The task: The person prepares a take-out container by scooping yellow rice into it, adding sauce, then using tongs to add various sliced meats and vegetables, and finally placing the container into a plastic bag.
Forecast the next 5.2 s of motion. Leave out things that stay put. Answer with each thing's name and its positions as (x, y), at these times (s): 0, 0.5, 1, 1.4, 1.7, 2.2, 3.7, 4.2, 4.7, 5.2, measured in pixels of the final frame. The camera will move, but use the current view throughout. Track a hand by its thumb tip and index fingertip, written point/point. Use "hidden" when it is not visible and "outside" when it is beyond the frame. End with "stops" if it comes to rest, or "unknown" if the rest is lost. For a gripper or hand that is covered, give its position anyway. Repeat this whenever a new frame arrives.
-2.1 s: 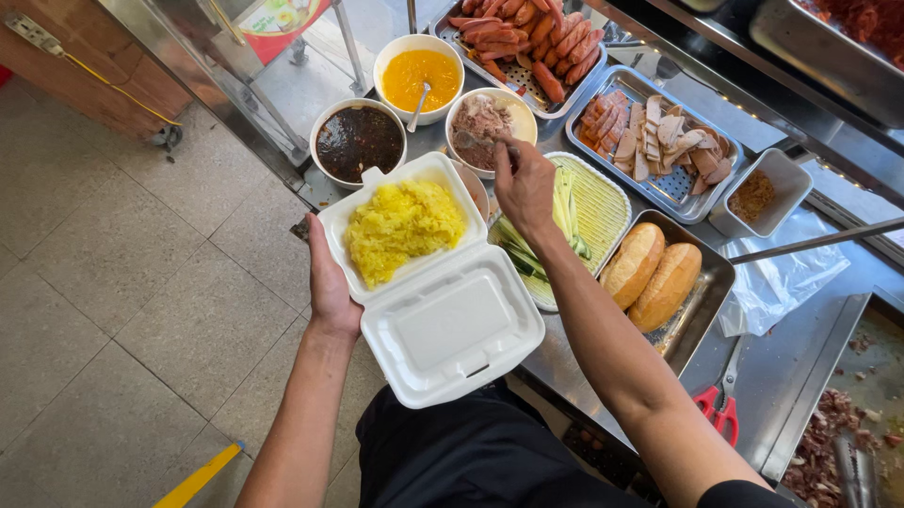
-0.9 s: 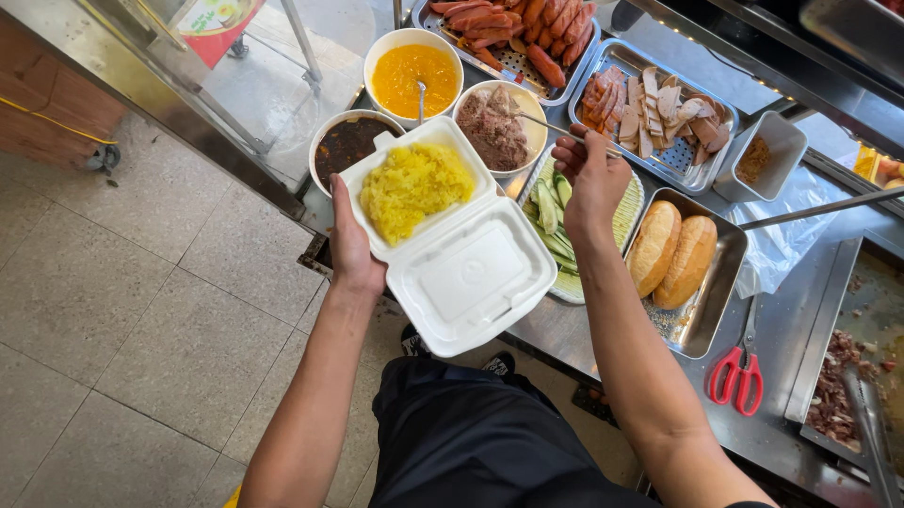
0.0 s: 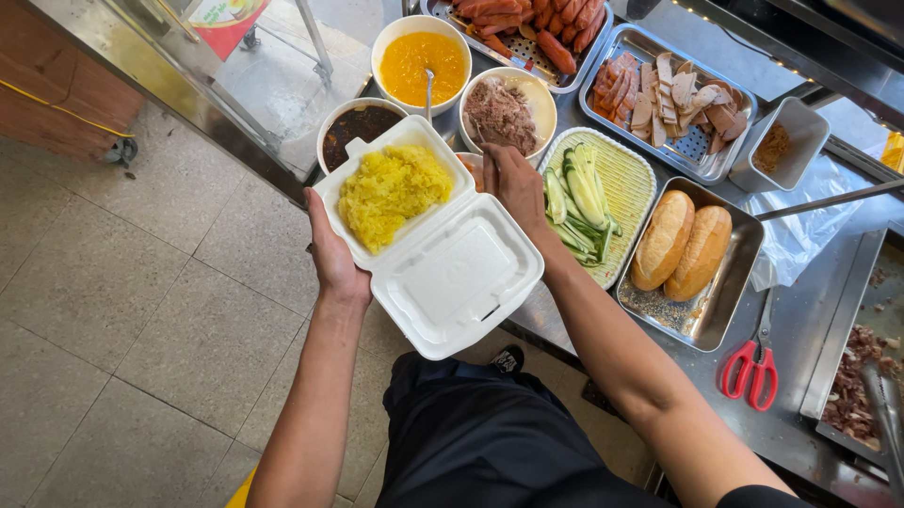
white foam take-out container with yellow rice: (427, 233) (454, 209) (517, 166) (513, 182) (510, 186) (501, 194) (436, 220) (434, 230) (660, 252) (824, 381)
long metal spoon: (494, 155) (556, 142) (496, 232) (596, 157) (560, 161) (606, 130) (479, 182) (503, 156) hidden hidden
left hand: (305, 195)/(349, 170) (337, 173)/(383, 150) (397, 153)/(439, 125) (379, 150)/(431, 120) (378, 157)/(427, 125) (377, 169)/(419, 136) (318, 180)/(364, 150) (312, 182)/(361, 153) (544, 203)/(585, 183) (756, 301)/(760, 341)
right hand: (485, 160)/(483, 148) (591, 162)/(575, 148) (507, 299)/(509, 272) (644, 173)/(626, 158) (620, 168)/(599, 160) (656, 136)/(634, 129) (513, 233)/(503, 215) (520, 168)/(521, 157) (580, 321)/(585, 297) (847, 429)/(813, 393)

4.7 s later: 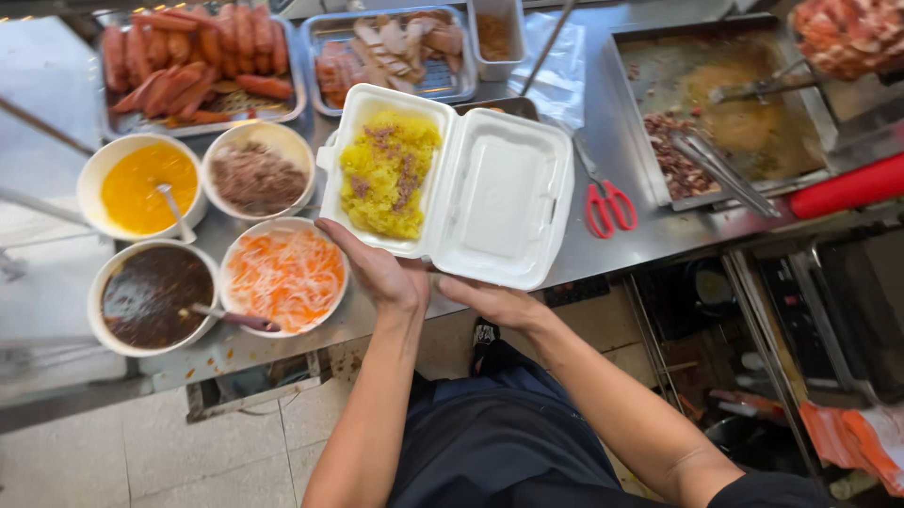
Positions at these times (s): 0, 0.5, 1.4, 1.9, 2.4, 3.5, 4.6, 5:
white foam take-out container with yellow rice: (445, 188) (637, 182) (669, 147) (627, 171) (631, 178) (707, 129) (535, 169) (364, 233)
red squeeze bottle: (852, 188) (852, 188) (839, 194) (777, 207) (843, 197) (903, 187) (830, 197) (830, 197)
metal tongs: (723, 172) (723, 172) (723, 172) (723, 172) (723, 172) hidden (715, 166) (558, 150)
left hand: (320, 223)/(349, 176) (539, 169)/(579, 188) (633, 162)/(646, 158) (589, 192)/(622, 188) (582, 198)/(612, 192) (649, 145)/(682, 145) (499, 211)/(519, 183) (328, 314)/(344, 256)
right hand: (442, 282)/(435, 258) (678, 202)/(644, 192) outside/(864, 175) (774, 219)/(814, 181) (815, 220)/(874, 177) outside (729, 195)/(745, 181) (593, 179)/(592, 153)

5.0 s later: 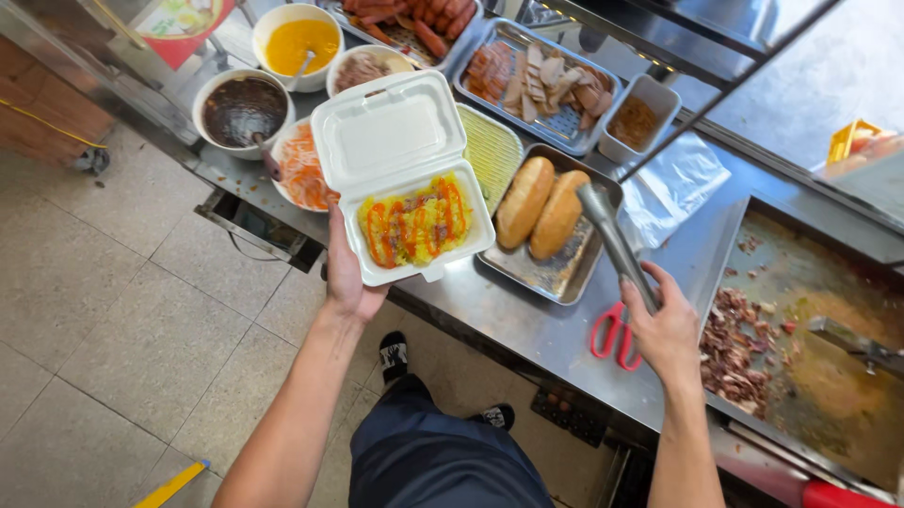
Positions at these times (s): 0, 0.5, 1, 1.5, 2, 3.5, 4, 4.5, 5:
white foam take-out container with yellow rice: (404, 178) (282, 117) (267, 102) (283, 98) (284, 104) (588, 274) (657, 356) (655, 326) (634, 326)
metal tongs: (619, 247) (412, 29) outside (418, 3) (394, 12) (750, 338) (812, 415) (781, 432) (727, 419)
pink sausage slices: hidden hidden hidden hidden (357, 6) (721, 239) (805, 319) (737, 340) (656, 348)
left hand: (332, 208)/(380, 185) (222, 156)/(272, 134) (209, 142)/(261, 124) (224, 132)/(277, 118) (223, 136)/(272, 122) (520, 262)/(555, 276) (607, 335)/(616, 349) (613, 308)/(603, 327) (644, 324)/(629, 307)
right hand: (629, 288)/(647, 271) (417, 47)/(425, 32) (410, 7)/outside (427, 16)/(428, 1) (422, 23)/(417, 4) (757, 375)/(773, 356) (833, 467)/(841, 444) (814, 486)/(816, 456) (771, 468)/(764, 434)

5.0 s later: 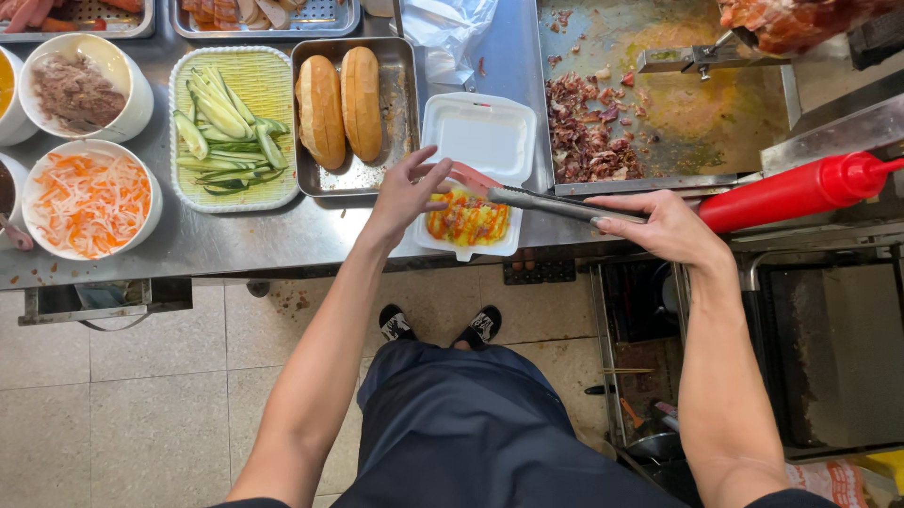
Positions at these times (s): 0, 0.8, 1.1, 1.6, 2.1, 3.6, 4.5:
white foam take-out container with yellow rice: (473, 178) (473, 178) (473, 178) (473, 178) (473, 178) (473, 178) (452, 143)
metal tongs: (565, 206) (624, 150) (615, 140) stops
red-handled scissors: hidden hidden hidden (489, 67) (488, 12) (462, 271) (532, 172)
pink sausage slices: (470, 181) (441, 176) (433, 178) (409, 164) (407, 154) (458, 197) (444, 176)
left hand: (445, 166)/(437, 157) (416, 183)/(418, 179) (411, 189)/(414, 184) (390, 181)/(395, 176) (389, 169)/(394, 166) (449, 184)/(451, 184) (393, 155)/(410, 165)
right hand: (603, 227)/(591, 201) (575, 135)/(582, 119) (483, 79)/(489, 68) (491, 61)/(496, 45) (503, 49)/(513, 15) (460, 266)/(444, 275) (517, 186)/(518, 177)

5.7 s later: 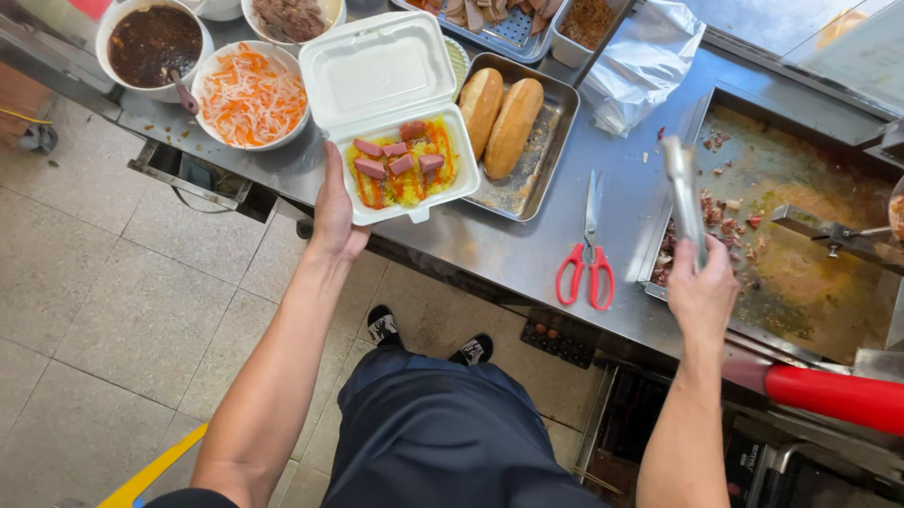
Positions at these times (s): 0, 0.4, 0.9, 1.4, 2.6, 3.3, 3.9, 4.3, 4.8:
white foam take-out container with yellow rice: (390, 120) (326, 134) (495, 187) (615, 216) (623, 229) stops
metal tongs: (685, 205) (536, 150) (712, 263) (723, 273) stops
red-handled scissors: (588, 254) (588, 254) (588, 254) (635, 325) (599, 207) (505, 195) (480, 198) (470, 200) (467, 209)
pink sausage slices: (395, 157) (332, 178) (480, 226) (594, 251) (609, 255) stops
left hand: (329, 146)/(367, 130) (262, 161)/(306, 147) (425, 188)/(467, 198) (557, 210)/(567, 217) (403, 156)/(403, 147) (367, 147)/(368, 130) (380, 144)/(377, 136) (383, 144)/(384, 136) (371, 111)/(378, 102)
right hand: (686, 242)/(703, 235) (538, 185)/(556, 179) (690, 287)/(719, 292) (618, 320)/(650, 290) (590, 249)/(625, 218) (518, 247)/(562, 217) (496, 244)/(540, 211) (487, 248)/(532, 214) (479, 256)/(525, 223)

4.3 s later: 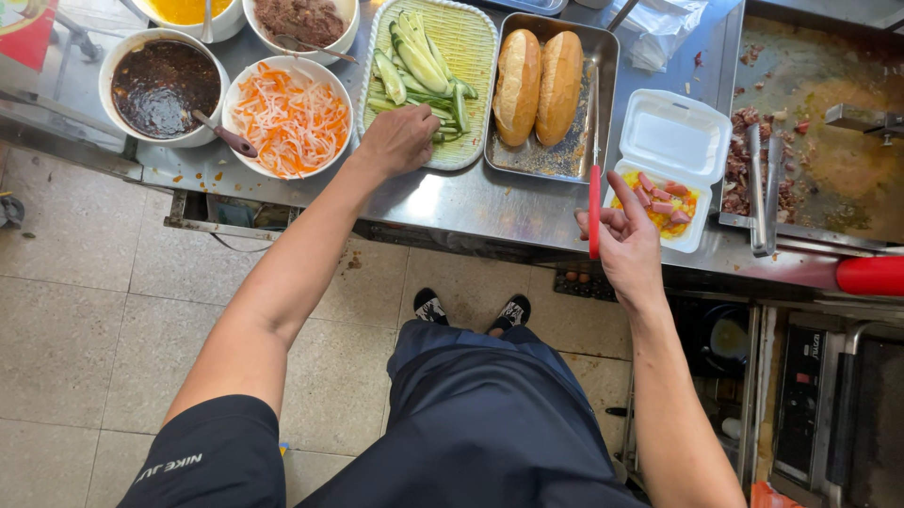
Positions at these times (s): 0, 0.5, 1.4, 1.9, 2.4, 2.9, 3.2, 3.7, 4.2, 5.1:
white foam take-out container with yellow rice: (667, 171) (667, 171) (667, 171) (667, 171) (667, 171) (667, 171) (667, 171) (682, 153) (653, 106) (410, 139)
metal tongs: (764, 189) (764, 189) (764, 189) (764, 189) (764, 189) (764, 189) (764, 189) (764, 189) (764, 189) (694, 115)
red-handled scissors: (595, 176) (592, 185) (565, 193) (573, 197) (639, 258) (697, 266) (755, 243) (755, 196) (730, 201) (651, 197)
pink sausage slices: (661, 199) (661, 199) (661, 199) (661, 199) (661, 199) (661, 199) (661, 199) (669, 184) (639, 145) (437, 180)
cucumber strip: hidden hidden (435, 103) (438, 108) (616, 150) (692, 193) (691, 190) (695, 181) (669, 137) (444, 184)
left hand: (426, 142)/(425, 133) (416, 111)/(420, 100) (399, 136)/(395, 141) (415, 124)/(426, 112) (599, 139)/(596, 139) (677, 181)/(667, 179) (658, 169)/(638, 170) (643, 164)/(629, 181) (624, 132)/(640, 132) (385, 218)/(393, 181)
right hand: (583, 219)/(611, 175) (576, 228)/(606, 185) (555, 239)/(583, 194) (557, 247)/(578, 205) (650, 271)/(613, 261) (709, 269)/(672, 269) (746, 246)/(742, 243) (745, 203)/(740, 192) (718, 209)/(756, 198) (711, 165)/(734, 137)

